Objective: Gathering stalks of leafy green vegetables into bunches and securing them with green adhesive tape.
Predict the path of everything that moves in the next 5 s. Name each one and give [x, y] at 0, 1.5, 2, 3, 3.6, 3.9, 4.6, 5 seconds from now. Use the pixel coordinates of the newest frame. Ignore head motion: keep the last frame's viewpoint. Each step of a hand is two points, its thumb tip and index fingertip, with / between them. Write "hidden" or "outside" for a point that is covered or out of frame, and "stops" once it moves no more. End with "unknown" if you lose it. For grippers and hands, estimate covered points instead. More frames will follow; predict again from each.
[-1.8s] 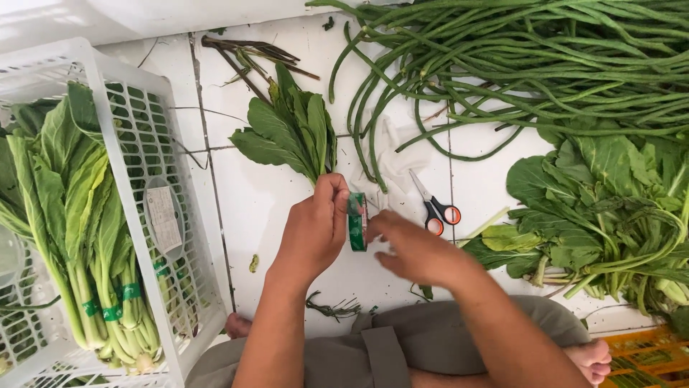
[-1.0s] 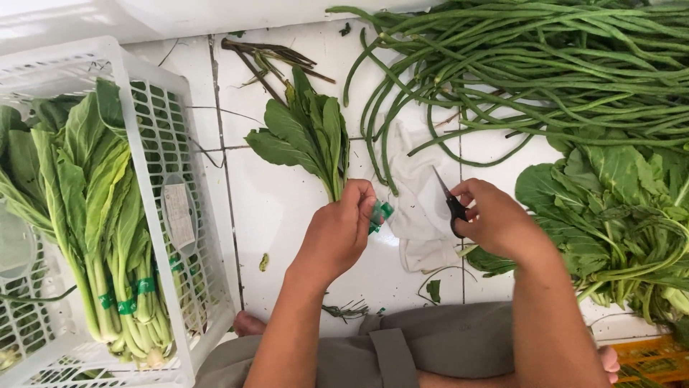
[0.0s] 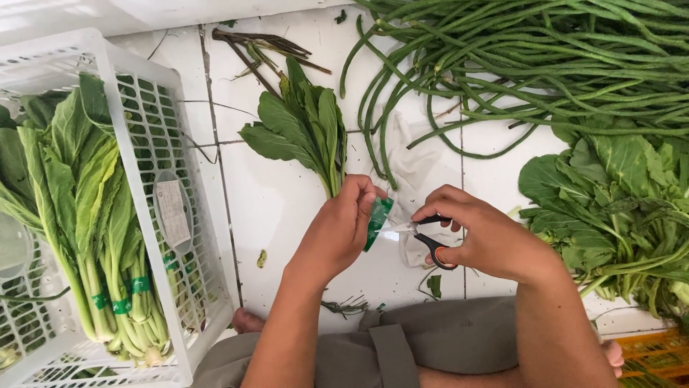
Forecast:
scissors with black and orange handles: [418, 230] [474, 186] [456, 165] stops
roll of green tape: [376, 225] [363, 277] stops
bunch of leafy greens: [311, 142] [311, 142] [311, 142] [311, 142] [312, 145] [311, 149] [320, 189] [326, 185]
strip of green tape: hidden [371, 180] [386, 190] [398, 192] [435, 181] [436, 182] [415, 156] [414, 160]
left hand: [371, 198]/[372, 195] [348, 173]/[363, 177] [368, 183]/[391, 189] [370, 185]/[391, 189] [352, 187]/[308, 169] [344, 189]/[320, 168] [362, 187]/[351, 180] [353, 179]/[355, 176]
right hand: [440, 260]/[417, 224] [473, 211]/[476, 206] [414, 211]/[399, 174] [420, 205]/[436, 187] [444, 188]/[458, 163] [446, 189]/[455, 163] [419, 178]/[433, 154] [430, 168]/[441, 147]

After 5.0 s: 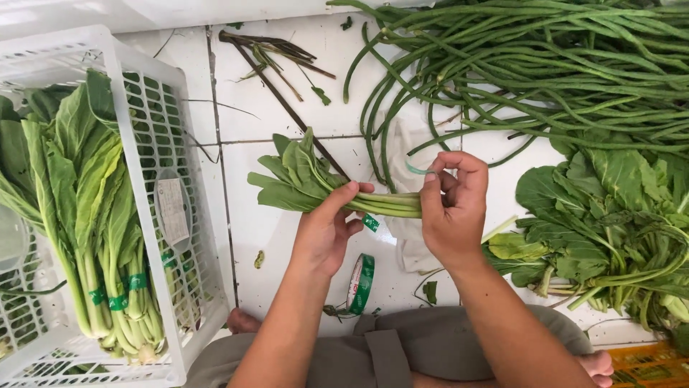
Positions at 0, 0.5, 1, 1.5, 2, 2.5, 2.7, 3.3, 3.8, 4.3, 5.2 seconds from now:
strip of green tape: [418, 169] [414, 170] [388, 186] [376, 188] [376, 192] [382, 190] [375, 190] [376, 201] [371, 192] [361, 186] [367, 209]
left hand: [357, 186]/[359, 182] [371, 206]/[350, 194] [378, 192]/[378, 191] [376, 191]/[376, 182] [365, 183]/[368, 186] [369, 184]/[373, 186] [372, 186]/[374, 182] [360, 180]/[364, 179] [357, 186]/[348, 195] [342, 180]/[340, 193] [358, 185]/[338, 189]
right hand: [434, 177]/[445, 157] [430, 179]/[433, 154] [417, 187]/[408, 170] [413, 199]/[395, 176] [397, 213]/[384, 189] [396, 216]/[385, 190] [404, 218]/[390, 190] [382, 221]/[380, 219] [372, 215]/[372, 214] [365, 203]/[359, 196] [398, 219]/[397, 182]

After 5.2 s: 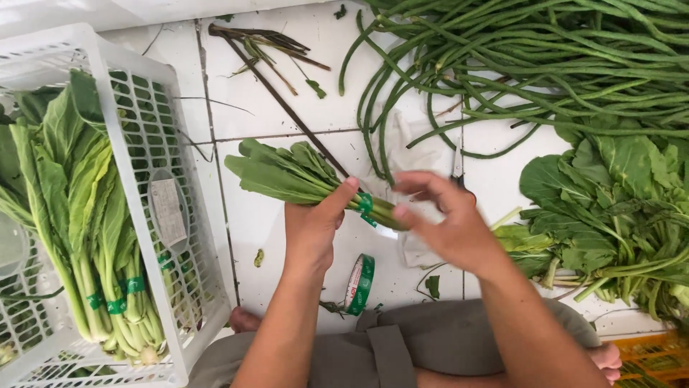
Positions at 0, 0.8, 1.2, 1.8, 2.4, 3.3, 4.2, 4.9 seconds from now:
bunch of leafy greens: [319, 186] [365, 140] [368, 141] [373, 138] [371, 137] [369, 138] [340, 163] [340, 145]
strip of green tape: [365, 205] [388, 189] [391, 185] [391, 184] [391, 191] [392, 197] [382, 206] [357, 182]
left hand: [355, 181]/[336, 186] [380, 192]/[373, 194] [377, 193]/[371, 199] [372, 191]/[368, 197] [371, 191]/[368, 194] [373, 191]/[370, 194] [373, 203]/[387, 189] [336, 176]/[372, 161]
right hand: [397, 215]/[395, 176] [388, 212]/[391, 176] [389, 201]/[395, 175] [388, 199]/[397, 169] [397, 207]/[393, 181] [401, 211]/[393, 186] [402, 209]/[401, 200] [355, 230]/[364, 189]

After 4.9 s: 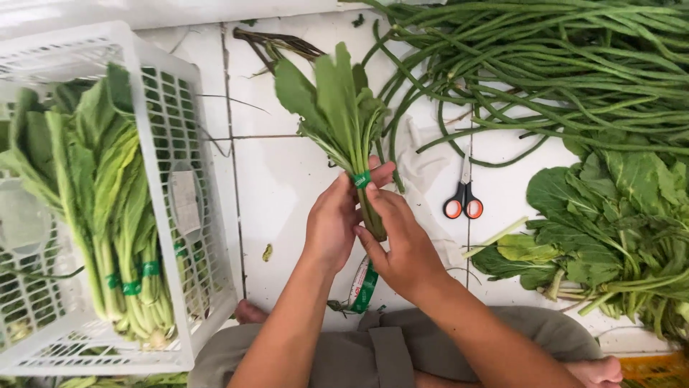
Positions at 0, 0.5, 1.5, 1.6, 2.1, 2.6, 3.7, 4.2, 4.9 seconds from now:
bunch of leafy greens: [347, 140] [293, 210] [59, 256] [66, 238] stops
slender flowering stalk of leafy greens: hidden hidden hidden hidden hidden hidden outside outside [342, 174]
strip of green tape: [362, 179] [344, 196] hidden hidden hidden hidden hidden hidden hidden
left hand: [342, 173]/[377, 160] [344, 201]/[335, 185] [133, 274]/[129, 263] [114, 285]/[108, 275] [281, 255]/[279, 240] [314, 209]/[311, 202] [335, 214]/[333, 202] [351, 226]/[362, 226] [357, 207]/[369, 198]
right hand: [358, 226]/[368, 186] [362, 240]/[363, 205] [374, 220]/[373, 191] [375, 223]/[370, 203] [431, 235]/[415, 220] outside outside outside [409, 256]/[406, 240]

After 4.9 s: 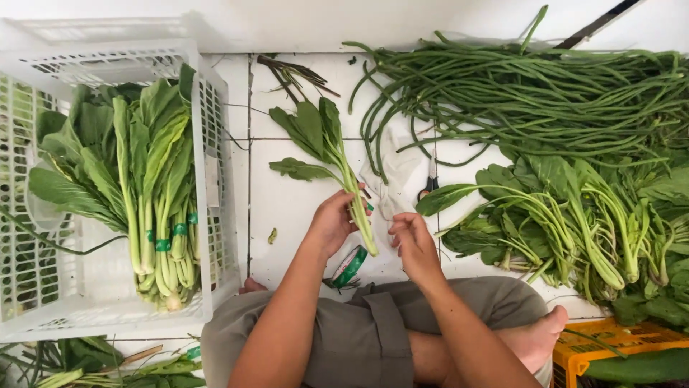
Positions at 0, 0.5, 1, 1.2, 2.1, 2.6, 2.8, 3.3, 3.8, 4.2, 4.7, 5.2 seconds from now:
roll of green tape: [348, 267] [359, 267] [371, 197] [383, 181] [361, 168] [380, 165] [378, 166] [382, 165] [379, 172] [376, 169] [380, 169] [382, 173]
slender flowering stalk of leafy greens: [338, 164] [324, 161] [325, 151] [332, 142] [334, 152] [345, 152] stops
left hand: [351, 192]/[360, 186] [321, 174]/[340, 171] [334, 158]/[342, 157] [360, 159]/[351, 155] [366, 173]/[355, 165] [344, 162]/[340, 179] [382, 192]/[355, 138] [393, 212]/[372, 136] [391, 205]/[371, 149] [389, 191]/[369, 144] [380, 184]/[372, 173] [374, 180]/[371, 181]
right hand: [394, 232]/[391, 222] [367, 259]/[367, 236] [395, 209]/[374, 173] [409, 200]/[392, 158] [378, 215]/[384, 154] [380, 200]/[381, 193] [379, 200]/[381, 195] [389, 200]/[383, 185] [389, 208]/[379, 170] stops

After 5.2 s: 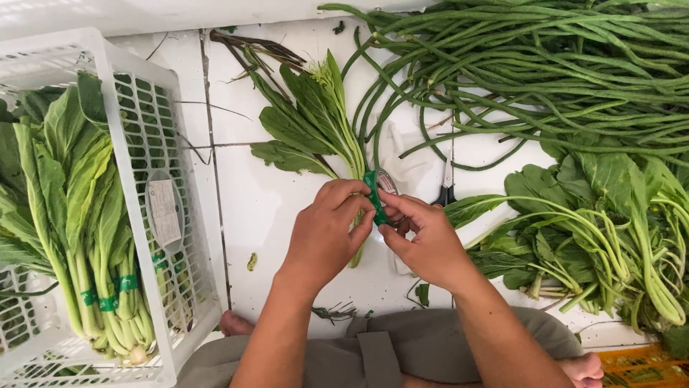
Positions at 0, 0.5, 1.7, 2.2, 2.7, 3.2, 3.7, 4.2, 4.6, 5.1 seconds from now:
scissors with black and orange handles: [447, 188] [447, 188] [447, 188] [451, 195] [440, 194] [442, 210] [421, 251] [410, 249] [446, 211] [435, 217]
roll of green tape: [380, 198] [382, 201] [382, 225] [377, 239] [373, 249] [365, 254] [371, 258] [374, 262] [400, 196] [395, 177]
strip of green tape: hidden hidden hidden hidden hidden hidden hidden [381, 228] [367, 193] [367, 193]
left hand: [369, 210]/[365, 210] [373, 216]/[371, 203] [346, 196]/[348, 196] [356, 199]/[356, 200] [357, 204]/[357, 205] [361, 209]/[360, 210] [374, 216]/[373, 212] [376, 215]/[376, 215] [352, 193]/[367, 193] [350, 196]/[375, 191]
right hand: [386, 233]/[376, 195] [387, 233]/[378, 198] [397, 253]/[385, 241] [439, 224]/[438, 205] [433, 216]/[453, 221] [452, 229]/[454, 209] [438, 282]/[434, 244] [436, 263]/[423, 246] [459, 232]/[467, 228] [458, 229]/[453, 228]

